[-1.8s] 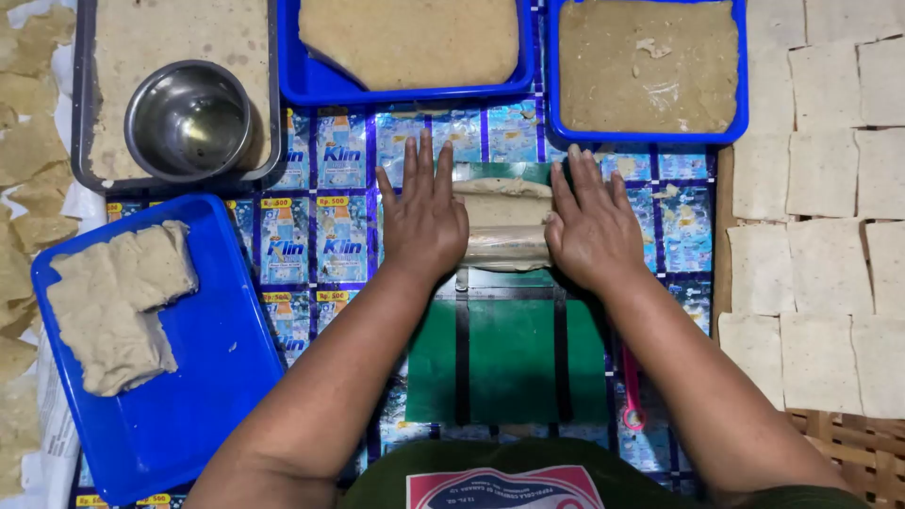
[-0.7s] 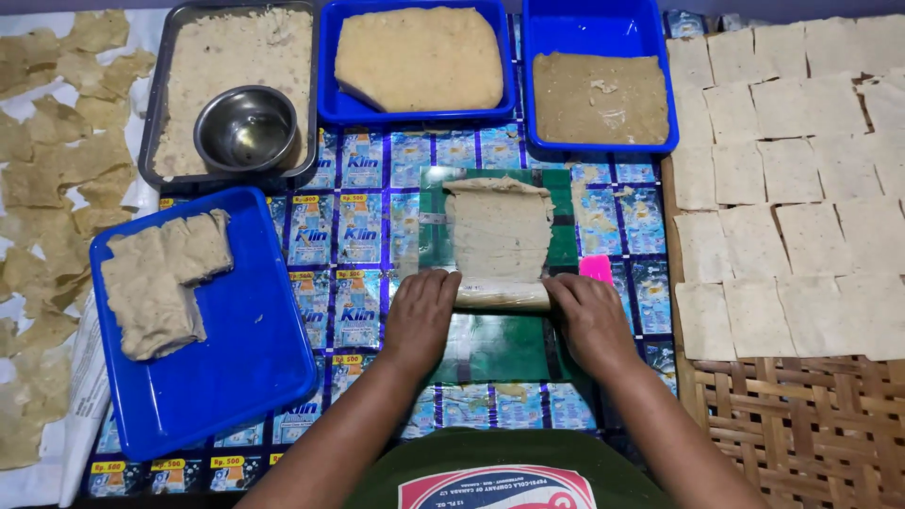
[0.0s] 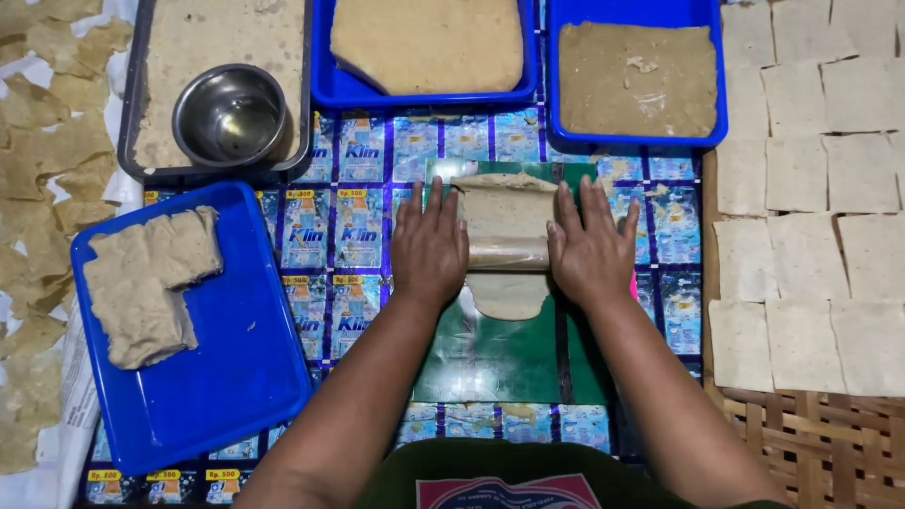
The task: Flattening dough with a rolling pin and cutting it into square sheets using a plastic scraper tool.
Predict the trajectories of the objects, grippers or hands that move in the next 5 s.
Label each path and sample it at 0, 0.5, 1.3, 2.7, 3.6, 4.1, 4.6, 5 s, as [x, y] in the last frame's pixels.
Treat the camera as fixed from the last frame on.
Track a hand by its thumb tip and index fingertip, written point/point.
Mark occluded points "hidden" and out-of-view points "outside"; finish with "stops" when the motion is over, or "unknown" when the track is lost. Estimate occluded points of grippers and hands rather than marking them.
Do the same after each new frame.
plastic-wrapped rolling pin: [508, 253] [505, 206] [501, 292] [511, 270] [387, 240] [387, 235] [388, 227] [388, 220]
pink plastic scraper: [633, 288] [633, 288] [633, 288] [620, 332] [618, 355] [563, 380] [565, 332] [564, 267]
left hand: [464, 221]/[452, 191] [455, 138]/[439, 101] [464, 317]/[439, 267] [472, 304]/[446, 265] [394, 302]/[369, 283] [395, 298]/[369, 278] [396, 295]/[371, 274] [396, 291]/[371, 269]
right hand: [552, 224]/[566, 186] [546, 144]/[571, 106] [526, 322]/[568, 268] [636, 293]/[641, 283] [601, 344]/[621, 325] [562, 339]/[581, 334] [565, 291]/[582, 286] [566, 233]/[582, 228]

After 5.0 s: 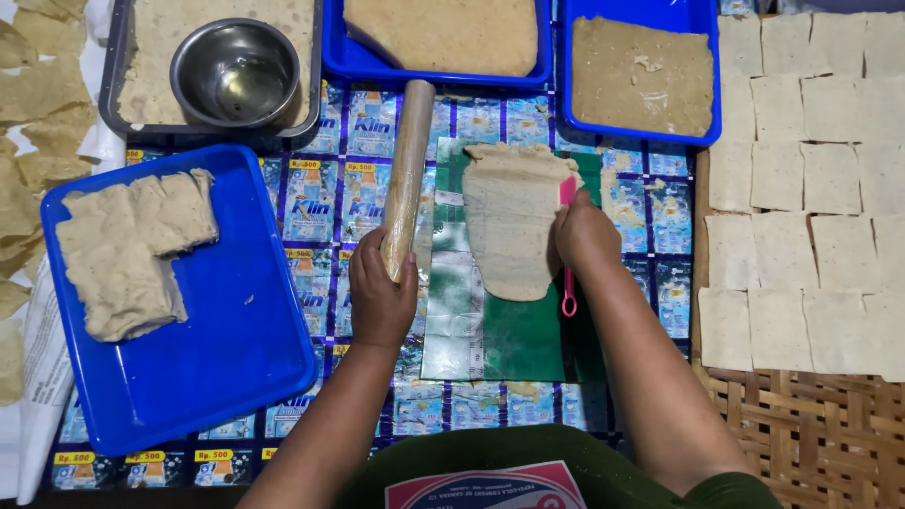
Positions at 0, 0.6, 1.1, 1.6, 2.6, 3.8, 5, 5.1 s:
pink plastic scraper: [567, 238] [655, 240] [637, 216] [555, 203] [631, 260] [494, 357] [525, 248] [568, 263]
right hand: [565, 209]/[577, 206] [615, 233]/[617, 237] [595, 215]/[595, 220] [514, 209]/[513, 211] [589, 256]/[590, 259] [486, 321]/[500, 319] [519, 211]/[535, 212] [565, 230]/[583, 236]

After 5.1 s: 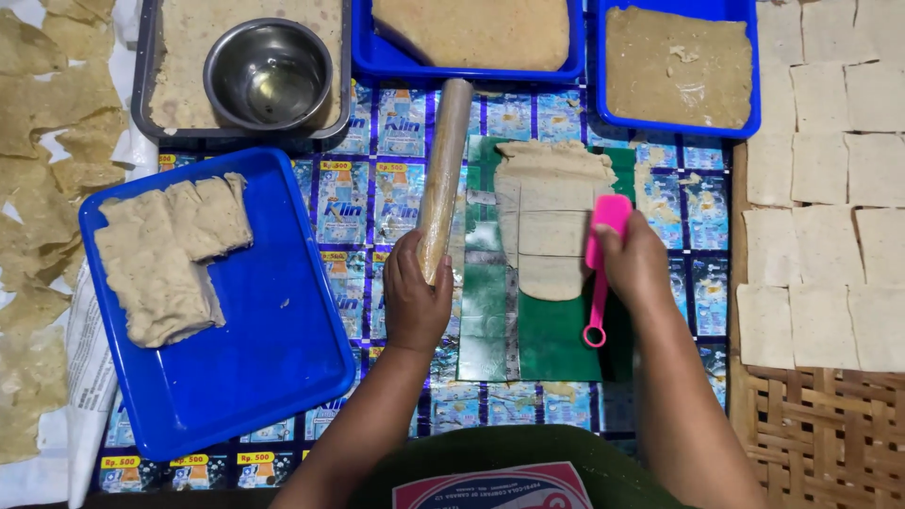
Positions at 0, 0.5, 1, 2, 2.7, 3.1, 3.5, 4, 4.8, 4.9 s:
pink plastic scraper: [604, 263] [647, 312] [618, 255] [602, 270] [605, 234] [641, 196] [672, 264] [648, 274] [610, 310] [595, 320]
right hand: [598, 229]/[616, 234] [639, 319]/[662, 271] [616, 257]/[610, 234] [588, 286]/[600, 282] [600, 255]/[603, 252] [637, 203]/[645, 209] [656, 262]/[661, 262] [637, 273]/[641, 273] [603, 309]/[604, 317] [590, 318]/[587, 321]

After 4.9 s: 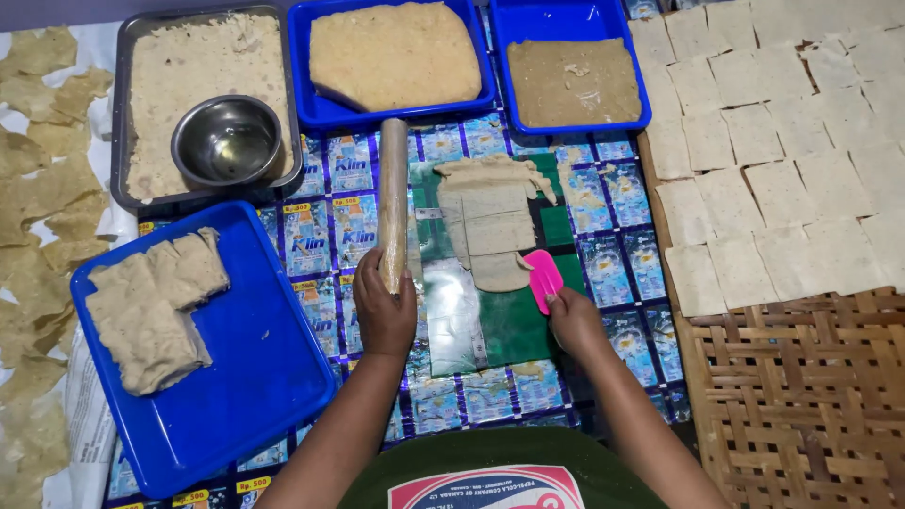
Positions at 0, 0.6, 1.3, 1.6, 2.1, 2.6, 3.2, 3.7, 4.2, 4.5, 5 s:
pink plastic scraper: [552, 297] [532, 295] [578, 259] [562, 252] [518, 250] [536, 272] [549, 259] stops
small rectangular dough piece: [499, 233] [499, 233] [499, 233] [499, 233] [513, 227] [493, 232] [622, 281] outside outside outside outside
rounded dough scrap: [499, 271] [498, 272] [467, 270] [445, 261] stops
left hand: [405, 273]/[382, 251] [408, 270]/[386, 247] [455, 249]/[459, 218] [491, 229]/[498, 208] [480, 211]/[504, 213] [485, 227]/[483, 212] [588, 251]/[599, 235] [758, 323]/[743, 315] [776, 356]/[780, 349] [780, 355]/[775, 348] [704, 339]/[715, 326]
right hand: [551, 301]/[551, 306] [531, 301]/[533, 303] [572, 265]/[573, 275] [557, 254]/[560, 267] [517, 272]/[521, 266] [530, 280]/[544, 268] [703, 281]/[635, 268] outside outside outside outside

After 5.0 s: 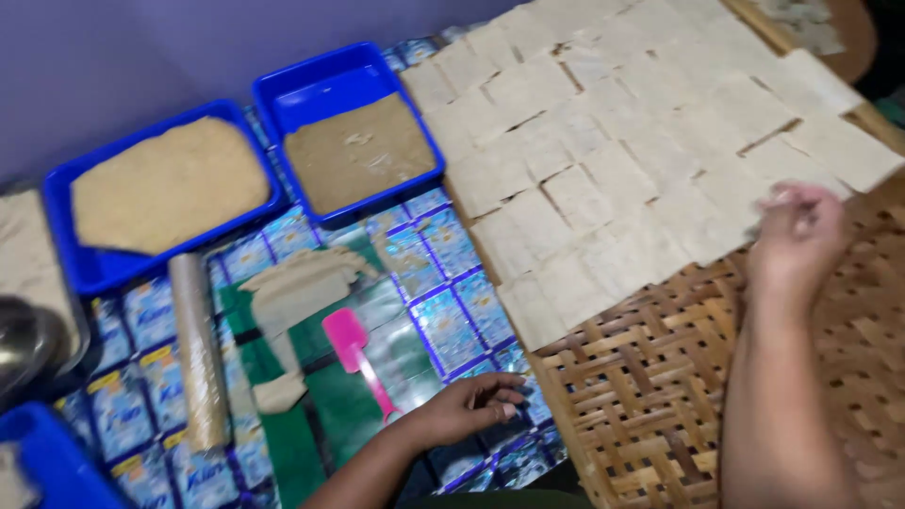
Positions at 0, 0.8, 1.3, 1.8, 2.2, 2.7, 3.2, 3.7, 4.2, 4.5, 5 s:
plastic-wrapped rolling pin: [198, 351] [78, 411] [78, 409] [97, 401] [88, 397] [84, 394] [83, 395] [121, 372] [128, 364] [83, 361] [225, 309]
pink plastic scraper: [359, 359] [306, 437] [348, 305] [327, 250] [315, 280] [348, 286] [305, 313] [297, 262] [308, 287] [282, 355] [333, 426]
large dough sheet: [303, 288] [303, 288] [279, 300] [283, 297] [256, 313] [267, 303] [263, 306] [264, 303] [254, 315] [269, 308] [272, 318]
rounded dough scrap: [279, 393] [279, 393] [297, 309] [276, 320] [276, 320] hidden hidden hidden hidden hidden hidden
left hand: [505, 412]/[522, 386] [183, 459]/[150, 431] [184, 462]/[151, 435] [179, 463]/[148, 436] [173, 462]/[142, 436] [172, 458]/[141, 431] [170, 459]/[140, 432] [197, 398]/[138, 382] [198, 400]/[150, 390] [164, 406]/[108, 394] [225, 340]/[212, 298]
right hand: [788, 201]/[789, 196] [321, 446]/[303, 439] [357, 325]/[345, 308] [341, 255]/[328, 249] [325, 283]/[315, 283] [361, 287]/[358, 288] [324, 321]/[305, 316] [302, 270]/[296, 265] [318, 288]/[295, 285] [290, 359]/[271, 351] [281, 284]/[299, 260]

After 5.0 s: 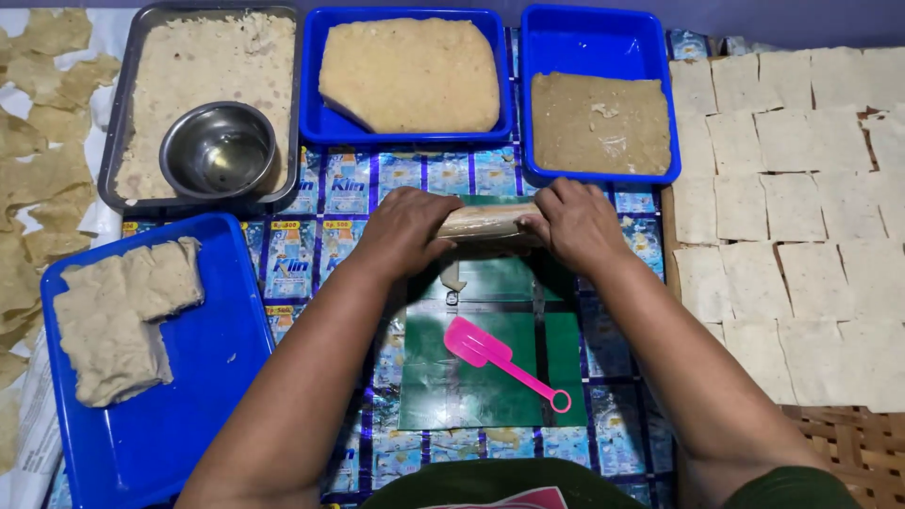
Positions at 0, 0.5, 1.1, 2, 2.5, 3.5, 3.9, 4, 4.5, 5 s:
plastic-wrapped rolling pin: [488, 223] [486, 241] [487, 253] [484, 290] [483, 336] [472, 262] [467, 251] [467, 245] [470, 276] [468, 284]
large dough sheet: [488, 245] [485, 234] [485, 237] [478, 257] [487, 283] [475, 279] [476, 285] [477, 284] [473, 284] [468, 270]
left hand: [449, 246]/[458, 202] [441, 206]/[427, 224] [437, 217]/[427, 235] [437, 259]/[426, 222] [442, 349]/[430, 310] [432, 235]/[420, 209] [428, 197]/[409, 171] [427, 193]/[406, 164] [428, 260]/[416, 233] [430, 278]/[411, 243]
right hand: [523, 219]/[542, 203] [526, 211]/[540, 225] [531, 226]/[542, 242] [525, 261]/[523, 223] [520, 346]/[535, 300] [509, 236]/[521, 204] [500, 204]/[512, 167] [500, 193]/[515, 160] [501, 256]/[525, 221] [499, 278]/[526, 235]

